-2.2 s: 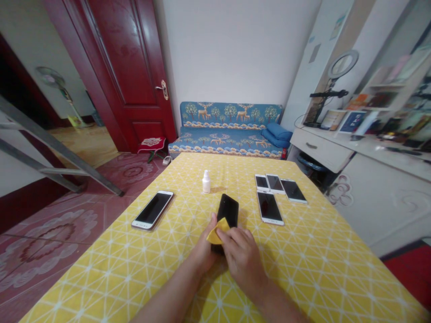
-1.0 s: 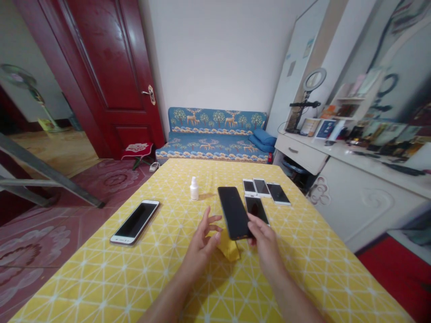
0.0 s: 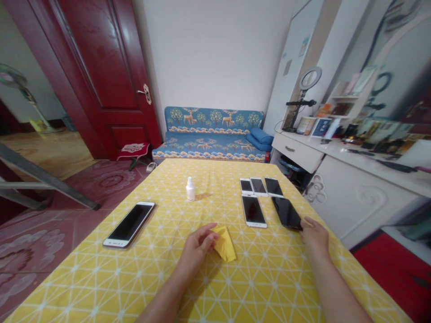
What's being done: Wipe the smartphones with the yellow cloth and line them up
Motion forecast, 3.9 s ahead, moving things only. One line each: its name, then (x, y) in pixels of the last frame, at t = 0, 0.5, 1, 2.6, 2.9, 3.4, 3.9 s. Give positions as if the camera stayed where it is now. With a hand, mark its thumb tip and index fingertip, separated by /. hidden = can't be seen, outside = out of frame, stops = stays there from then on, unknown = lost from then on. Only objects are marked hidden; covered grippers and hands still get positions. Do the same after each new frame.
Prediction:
black smartphone: (288, 214) (276, 215) (273, 214) stops
yellow cloth: (224, 244) (224, 244) (219, 241) (202, 238) (202, 233) stops
small white spray bottle: (191, 189) (191, 189) (191, 189) (191, 186) (206, 185) (230, 243) (230, 235)
left hand: (218, 233)/(218, 225) (219, 234)/(219, 227) (205, 225)/(205, 219) (199, 227)/(207, 222) (197, 224)/(206, 219) (195, 223)/(207, 219) (191, 220)/(203, 217)
right hand: (300, 216)/(300, 214) (288, 224)/(287, 221) (228, 248)/(228, 233) (185, 193)/(190, 184) (205, 183)/(204, 184) (226, 232)/(228, 212) (224, 237)/(225, 216)

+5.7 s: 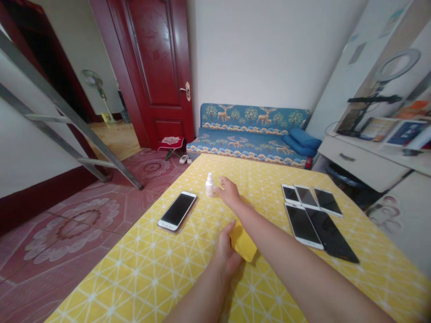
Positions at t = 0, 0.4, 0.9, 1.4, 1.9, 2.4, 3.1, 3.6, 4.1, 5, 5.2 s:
yellow cloth: (244, 242) (248, 237) (249, 237) (249, 239) (252, 238) (277, 240) (276, 240) (275, 240) (281, 242) (302, 237) (296, 232)
white smartphone in a reddish case: (178, 210) (178, 210) (178, 210) (178, 210) (178, 210) (178, 210) (182, 207) (182, 207) (223, 206) (260, 239) (268, 246)
left hand: (238, 221)/(247, 222) (239, 223)/(247, 222) (239, 223)/(245, 223) (239, 222)/(244, 223) (243, 227)/(248, 225) (245, 226)/(244, 218) (187, 211)/(171, 201) (190, 209)/(165, 199) (224, 212)/(222, 205) (251, 229)/(273, 243) (256, 236)/(283, 257)
right hand: (216, 188)/(217, 180) (306, 232)/(301, 224) (332, 203)/(348, 205) (337, 192)/(334, 194) (266, 235)/(257, 230) (294, 231)/(289, 228) (290, 234)/(281, 229) (287, 234)/(278, 229) (299, 231)/(291, 229) (307, 231)/(303, 230) (294, 232)/(289, 226)

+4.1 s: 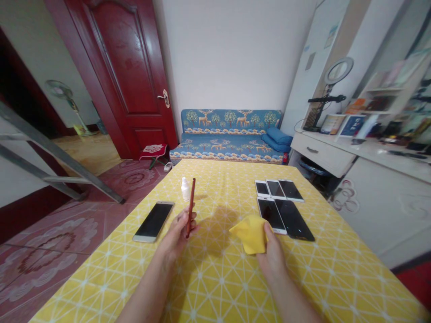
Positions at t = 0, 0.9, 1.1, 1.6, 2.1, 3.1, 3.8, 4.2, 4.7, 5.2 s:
yellow cloth: (250, 233) (266, 225) (260, 222) (247, 220) (235, 233) (227, 240) (263, 217) (245, 221) (236, 229) (245, 225)
white smartphone in a reddish case: (191, 207) (228, 233) (234, 239) (238, 249) (236, 250) (228, 225) (236, 247) (228, 239) (231, 242) (235, 255)
left hand: (191, 213)/(194, 207) (219, 226)/(240, 235) (224, 231)/(248, 246) (232, 240)/(250, 249) (227, 232)/(248, 240) (215, 223)/(234, 234) (223, 230)/(248, 253) (217, 223)/(242, 242) (222, 228)/(244, 243) (231, 234)/(249, 258)
right hand: (264, 220)/(259, 220) (268, 220)/(268, 219) (257, 222)/(256, 218) (245, 227)/(243, 215) (236, 241)/(229, 231) (232, 247)/(217, 236) (265, 220)/(260, 220) (250, 230)/(243, 218) (240, 229)/(246, 221) (248, 228)/(246, 213)

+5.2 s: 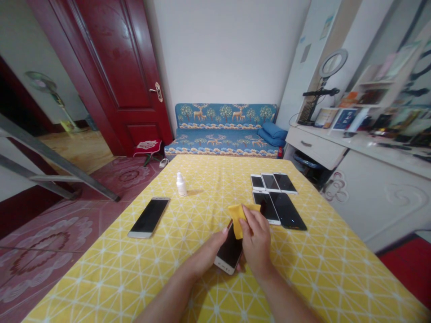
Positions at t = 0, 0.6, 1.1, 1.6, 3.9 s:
yellow cloth: (240, 217) (216, 235) (221, 234) (238, 223) (211, 239)
white smartphone in a reddish case: (231, 246) (215, 215) (211, 213) (225, 233) (209, 222)
left hand: (227, 227)/(244, 249) (205, 213)/(227, 222) (205, 214)/(214, 214) (219, 222)/(222, 212) (205, 215)/(221, 222)
right hand: (244, 220)/(242, 206) (217, 244)/(204, 233) (229, 234)/(221, 224) (246, 224)/(242, 216) (213, 250)/(202, 246)

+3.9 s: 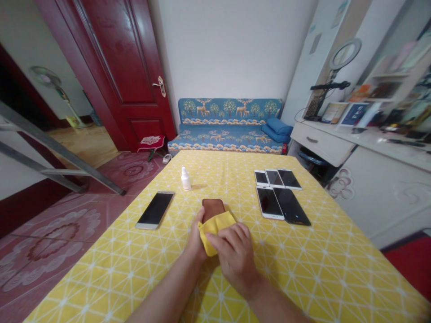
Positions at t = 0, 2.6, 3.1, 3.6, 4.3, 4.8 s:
yellow cloth: (215, 231) (231, 224) (231, 224) (227, 223) (243, 210) (249, 208)
white smartphone in a reddish case: (213, 215) (314, 208) stops
gold smartphone: (156, 209) (156, 209) (156, 209) (159, 206) (181, 196) (220, 213)
left hand: (210, 208)/(225, 215) (223, 213)/(223, 208) (211, 209)/(214, 203) (166, 207)/(147, 200) (190, 196)/(185, 190) (213, 208)/(227, 209)
right hand: (217, 241)/(207, 238) (330, 219)/(329, 216) (241, 223)/(239, 214) (229, 230)/(228, 219) (248, 212)/(246, 213) (252, 212)/(249, 212)

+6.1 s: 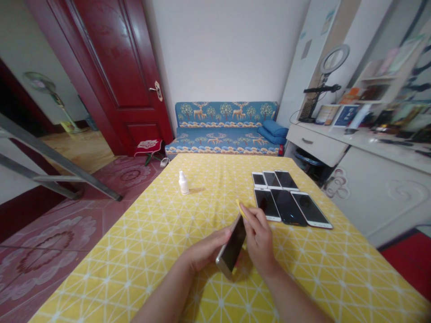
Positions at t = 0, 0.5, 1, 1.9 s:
yellow cloth: (240, 207) (225, 227) (221, 225) (233, 215)
gold smartphone: (233, 245) (227, 227) (216, 212) (229, 229)
left hand: (231, 229)/(245, 232) (212, 215)/(234, 240) (206, 208)/(225, 215) (223, 218)/(235, 226)
right hand: (247, 221)/(240, 205) (225, 239)/(215, 228) (228, 239)/(217, 234) (236, 230)/(227, 217)

